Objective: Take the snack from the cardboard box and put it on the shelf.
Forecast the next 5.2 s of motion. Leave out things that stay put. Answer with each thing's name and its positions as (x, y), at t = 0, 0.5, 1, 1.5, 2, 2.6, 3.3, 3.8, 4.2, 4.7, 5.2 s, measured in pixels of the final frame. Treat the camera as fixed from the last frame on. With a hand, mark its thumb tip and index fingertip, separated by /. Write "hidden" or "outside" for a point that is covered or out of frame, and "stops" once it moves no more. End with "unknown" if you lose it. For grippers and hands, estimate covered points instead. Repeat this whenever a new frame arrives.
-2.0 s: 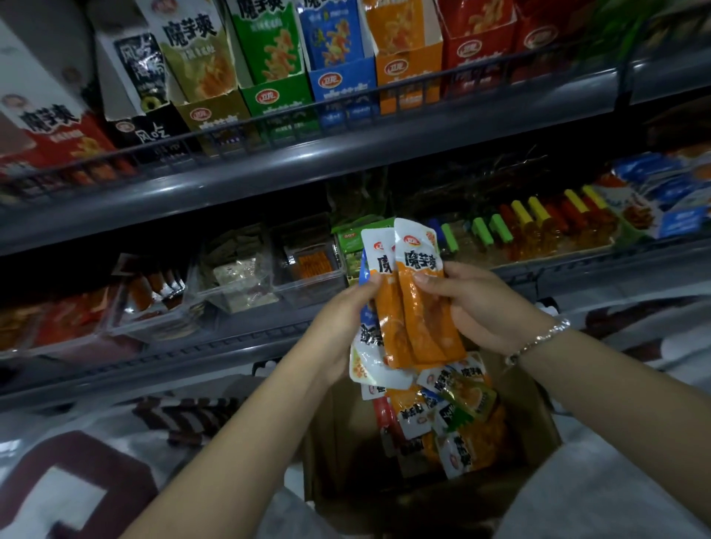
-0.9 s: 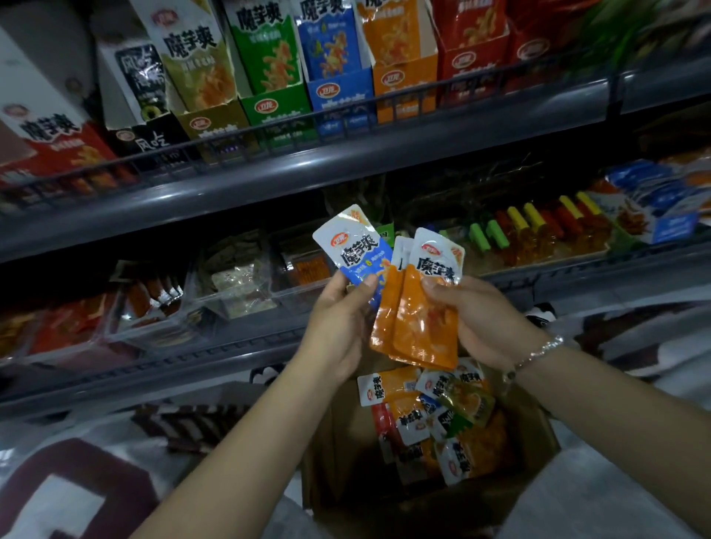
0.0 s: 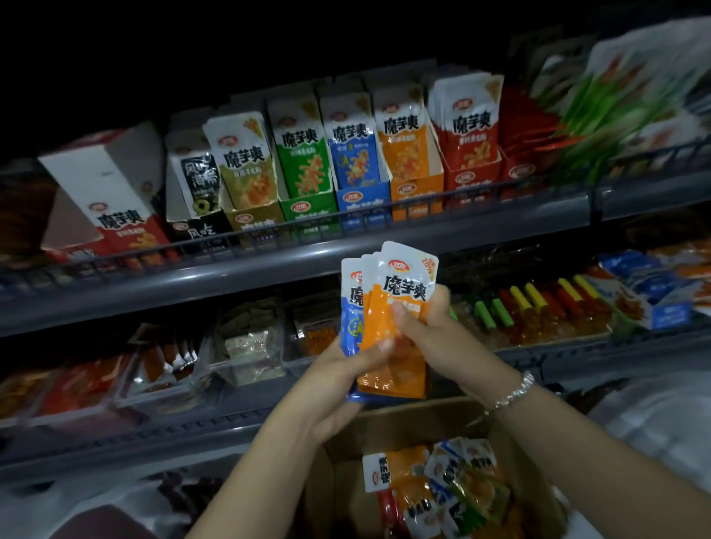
bunch of orange snack packets: (398, 322) (385, 260) (397, 176) (400, 65) (398, 137) (402, 153) (402, 153) (402, 153) (403, 149) (406, 151) (405, 143)
blue snack packet: (354, 322) (346, 256) (354, 188) (337, 185) (347, 187) (355, 177) (353, 134) (357, 158) stops
left hand: (389, 342)/(399, 322) (382, 291)/(374, 259) (386, 215)/(377, 185) (342, 179)/(345, 166) (352, 177)/(354, 164) (362, 177)/(363, 173) (356, 179)/(344, 146) (356, 194)/(337, 141) (390, 200)/(391, 171) (420, 217)/(410, 198) (417, 210)/(406, 204)
right hand: (392, 297)/(412, 286) (380, 238)/(398, 165) (405, 168)/(402, 143) (414, 69)/(434, 33) (399, 138)/(401, 97) (345, 109)/(337, 80) (336, 99)/(341, 70) (349, 128)/(351, 82) (395, 129)/(390, 78) (404, 151)/(393, 110) (404, 126)/(403, 92)

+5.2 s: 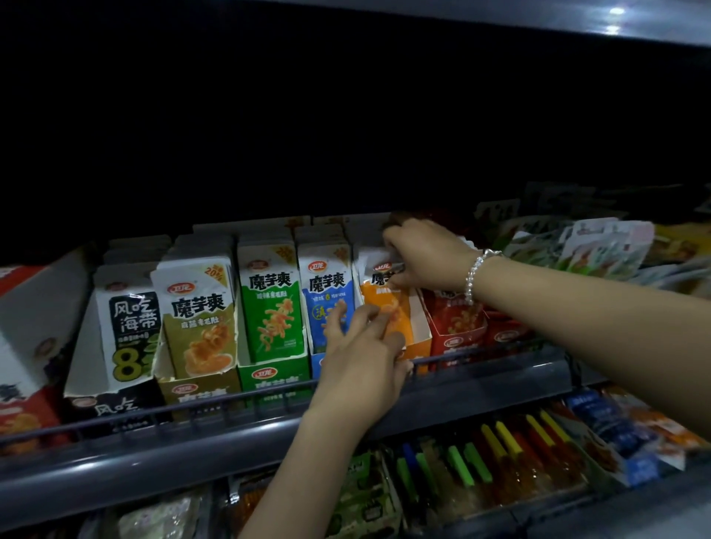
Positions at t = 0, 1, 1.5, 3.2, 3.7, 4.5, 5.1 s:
bunch of orange snack packets: (386, 291) (390, 308) stops
left hand: (401, 371)/(388, 361) (409, 383)/(402, 327) outside/(379, 519) outside unknown
right hand: (386, 276)/(386, 243) (458, 385)/(443, 343) outside/(425, 538) outside outside outside outside

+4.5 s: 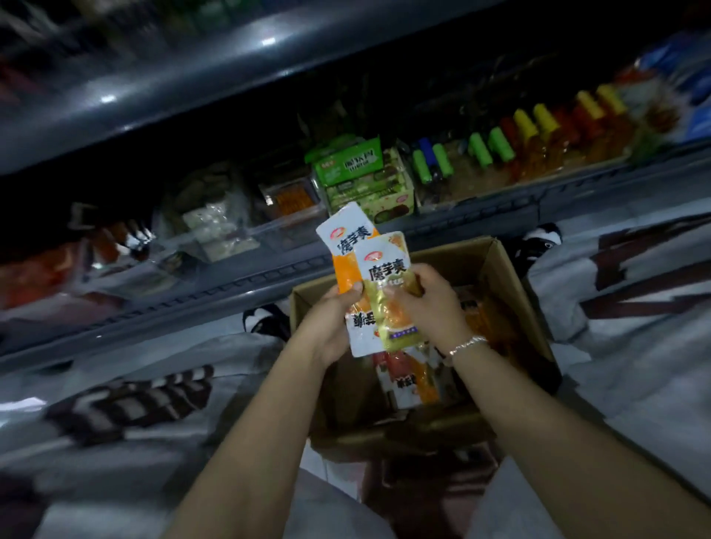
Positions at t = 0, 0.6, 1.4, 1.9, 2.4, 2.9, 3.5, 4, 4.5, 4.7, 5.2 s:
olive-gold snack packet: (391, 291) (419, 192) (370, 152) (343, 63) outside outside outside outside stops
bunch of orange snack packets: (354, 276) (288, 176) (305, 208) (180, 91) outside outside outside outside outside outside outside
left hand: (361, 288)/(365, 285) (287, 176)/(313, 181) (322, 218)/(351, 175) (282, 142)/(304, 84) outside outside outside outside outside outside outside
right hand: (386, 287)/(394, 277) (398, 188)/(390, 185) (354, 139)/(355, 118) (313, 39)/outside outside outside outside outside outside outside outside

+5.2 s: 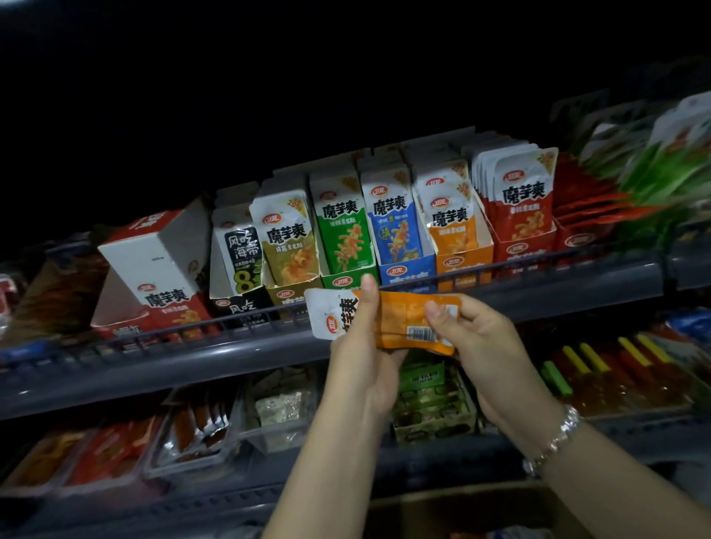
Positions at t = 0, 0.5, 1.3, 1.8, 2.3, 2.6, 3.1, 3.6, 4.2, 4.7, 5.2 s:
bunch of orange snack packets: (384, 319) (360, 322) (400, 307) (430, 291) (463, 253) (481, 177) (453, 216) (452, 217) (461, 213) (451, 215) (452, 220)
left hand: (377, 275)/(398, 284) (350, 279)/(357, 293) (395, 310)/(390, 299) (429, 299)/(420, 288) (455, 259)/(448, 238) (466, 258)/(433, 205) (460, 281)/(444, 255) (460, 273)/(447, 228) (459, 283)/(450, 259) (457, 283)/(448, 259) (452, 293)/(440, 251)
right hand: (423, 302)/(413, 299) (408, 329)/(386, 321) (412, 326)/(428, 311) (442, 255)/(449, 196) (453, 242)/(465, 207) (473, 156)/(474, 119) (442, 209)/(441, 173) (443, 205)/(444, 176) (456, 217)/(448, 175) (440, 212)/(423, 144) (467, 233)/(463, 179)

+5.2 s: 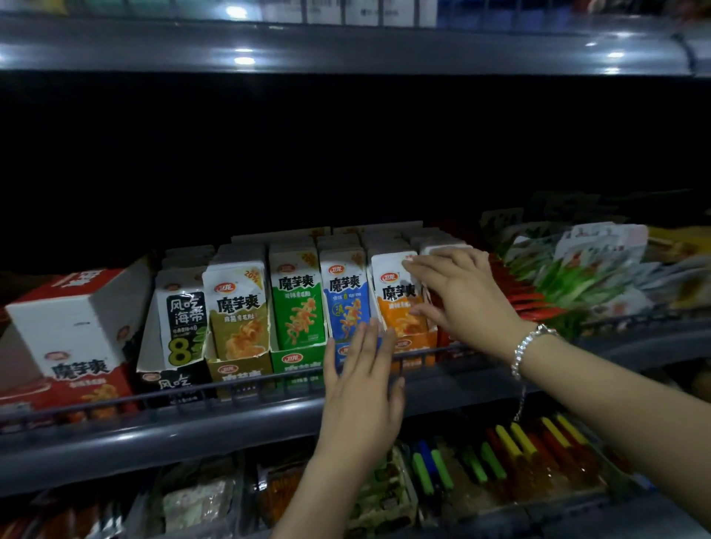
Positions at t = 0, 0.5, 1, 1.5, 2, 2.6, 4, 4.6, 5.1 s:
left hand: (400, 376)/(389, 332) outside/(374, 491) outside outside outside outside outside outside outside
right hand: (413, 317)/(411, 268) outside/(402, 506) outside outside outside outside outside outside outside

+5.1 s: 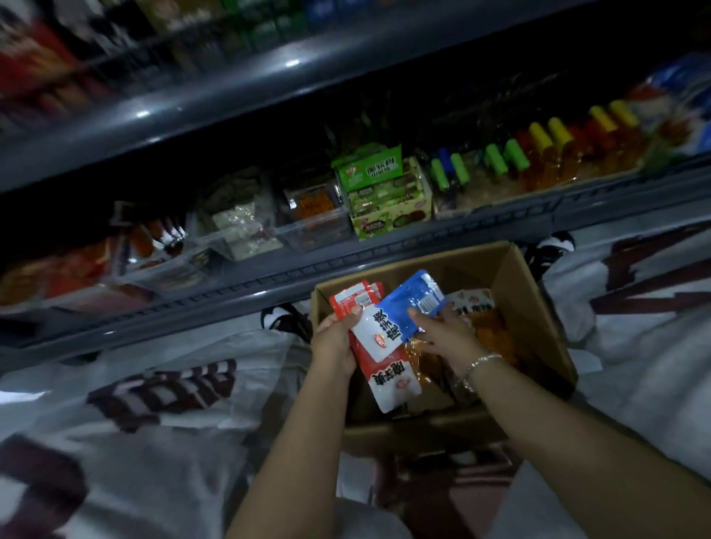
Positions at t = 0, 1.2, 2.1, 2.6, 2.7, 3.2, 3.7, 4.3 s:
blue snack packet: (399, 315) (407, 92) outside outside outside outside outside outside
bunch of red snack packets: (373, 350) (357, 113) (267, 30) (277, 2) outside (255, 4) (259, 4) outside
left hand: (365, 313)/(359, 311) (385, 75)/(380, 55) outside outside outside outside outside outside
right hand: (408, 311)/(412, 305) (396, 74)/(406, 19) outside outside outside outside outside outside

